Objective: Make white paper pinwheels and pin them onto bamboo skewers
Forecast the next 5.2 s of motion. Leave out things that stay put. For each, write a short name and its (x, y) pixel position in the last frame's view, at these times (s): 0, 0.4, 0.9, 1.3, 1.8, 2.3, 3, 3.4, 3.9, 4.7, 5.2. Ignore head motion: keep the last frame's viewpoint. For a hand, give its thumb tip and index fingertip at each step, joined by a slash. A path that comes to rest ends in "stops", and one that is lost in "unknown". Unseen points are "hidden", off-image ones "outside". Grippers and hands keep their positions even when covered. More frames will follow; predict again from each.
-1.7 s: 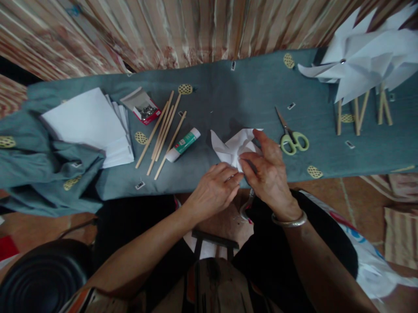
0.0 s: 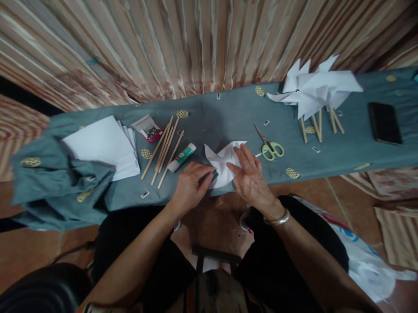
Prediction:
white paper pinwheel: (224, 163) (224, 162) (224, 163) (224, 164) (223, 159) (222, 160) (223, 158) (221, 158) (194, 150) (37, 127) (43, 129)
left hand: (212, 175)/(216, 172) (206, 174)/(209, 171) (209, 172)/(205, 162) (214, 161)/(220, 160) (225, 168)/(220, 154) (223, 166)/(218, 155) (222, 163)/(217, 155) (220, 164)/(215, 156) (190, 155)/(185, 148) (43, 135)/(39, 129) (43, 136)/(53, 131)
right hand: (235, 174)/(226, 167) (235, 177)/(224, 167) (236, 170)/(225, 168) (233, 170)/(223, 169) (222, 185)/(220, 161) (229, 185)/(220, 165) (240, 179)/(236, 159) (262, 160)/(255, 144) (235, 155)/(234, 149) (154, 134)/(152, 137) (147, 133)/(142, 130)

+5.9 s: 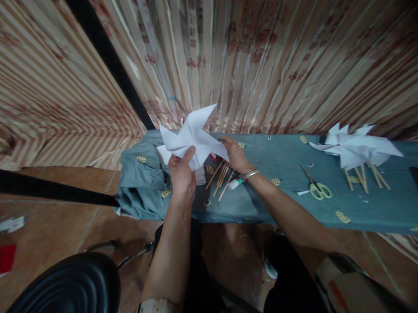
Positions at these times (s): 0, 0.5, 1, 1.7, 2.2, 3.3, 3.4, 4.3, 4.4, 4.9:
white paper pinwheel: (193, 140) (213, 140) (257, 153) (272, 159) (273, 161) (295, 177) stops
small metal thumbtack: hidden (244, 161) (279, 177) hidden hidden (298, 181) stops
left hand: (198, 146)/(189, 141) (219, 147)/(208, 140) (258, 158)/(249, 154) (272, 164)/(265, 158) (273, 165)/(266, 159) (291, 180)/(285, 175) stops
right hand: (219, 152)/(216, 153) (251, 160)/(250, 161) (278, 187)/(272, 184) (279, 187)/(275, 188) (285, 188)/(281, 191) (306, 185)/(299, 185) (305, 185)/(299, 185) (302, 185)/(298, 186) stops

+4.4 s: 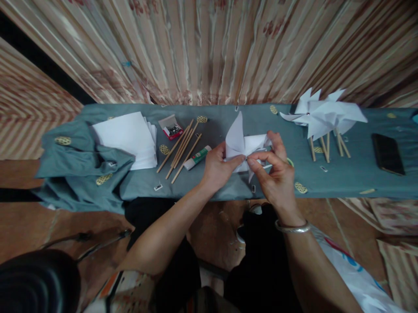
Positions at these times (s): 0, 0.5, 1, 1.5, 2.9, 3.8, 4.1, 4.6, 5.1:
right hand: (250, 160)/(248, 162) (249, 161)/(248, 163) (248, 162)/(247, 165) (248, 162)/(246, 165) (244, 157)/(270, 137) (246, 154)/(270, 136) (243, 153)/(266, 136) (241, 153)/(262, 135) (241, 154)/(260, 135)

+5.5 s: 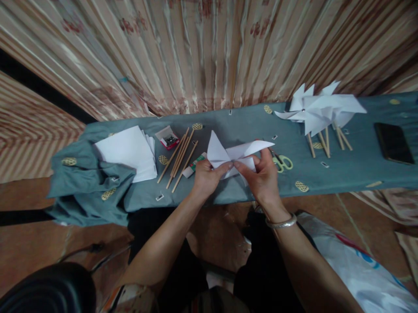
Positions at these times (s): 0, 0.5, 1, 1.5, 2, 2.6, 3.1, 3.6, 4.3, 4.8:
right hand: (234, 162)/(249, 141) (234, 162)/(247, 142) (233, 163)/(245, 144) (233, 163)/(244, 143) (233, 163)/(241, 145) (232, 166)/(240, 152) (231, 166)/(239, 157) (231, 166)/(239, 157) (233, 167)/(238, 154) (233, 167)/(238, 159)

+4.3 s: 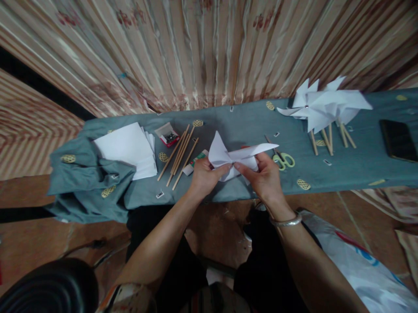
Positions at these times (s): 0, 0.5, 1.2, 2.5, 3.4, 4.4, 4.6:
white paper pinwheel: (233, 161) (234, 161) (233, 162) (243, 165) (252, 178) (253, 175) (247, 180)
bamboo skewer: (185, 163) (185, 163) (185, 163) (186, 160) (213, 165) (220, 169) (213, 164)
small metal thumbtack: (234, 163) (235, 164) (234, 166) (243, 168) hidden hidden hidden
left hand: (232, 165)/(230, 163) (234, 166)/(230, 164) (234, 166)/(230, 164) (191, 152)/(193, 149) (224, 163)/(220, 159) (231, 163)/(231, 164) (224, 156)/(225, 156)
right hand: (234, 164)/(239, 152) (234, 165)/(239, 157) (235, 166)/(239, 157) (245, 167)/(248, 159) (262, 181)/(261, 174) (262, 180)/(260, 166) (253, 184)/(253, 170)

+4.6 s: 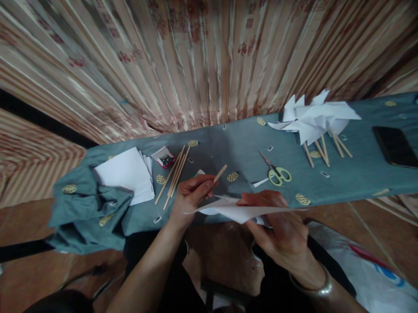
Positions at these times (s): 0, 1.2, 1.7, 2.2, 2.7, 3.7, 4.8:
white paper pinwheel: (238, 210) (242, 210) (246, 211) (246, 212) (250, 204) (248, 202) (226, 212)
bamboo skewer: (205, 191) (215, 203) (215, 203) (216, 203) (211, 202) (221, 220) (216, 261)
small metal thumbtack: hidden hidden hidden hidden hidden (249, 201) (227, 211)
left hand: (215, 183)/(218, 181) (232, 200)/(234, 195) (230, 201)/(234, 196) (230, 202)/(234, 197) (227, 203)/(234, 196) (233, 214)/(241, 217) (229, 231)/(228, 231)
right hand: (245, 212)/(241, 200) (256, 209)/(249, 198) (255, 211)/(251, 197) (253, 211)/(252, 198) (253, 202)/(254, 188) (250, 204)/(249, 196) (231, 210)/(231, 207)

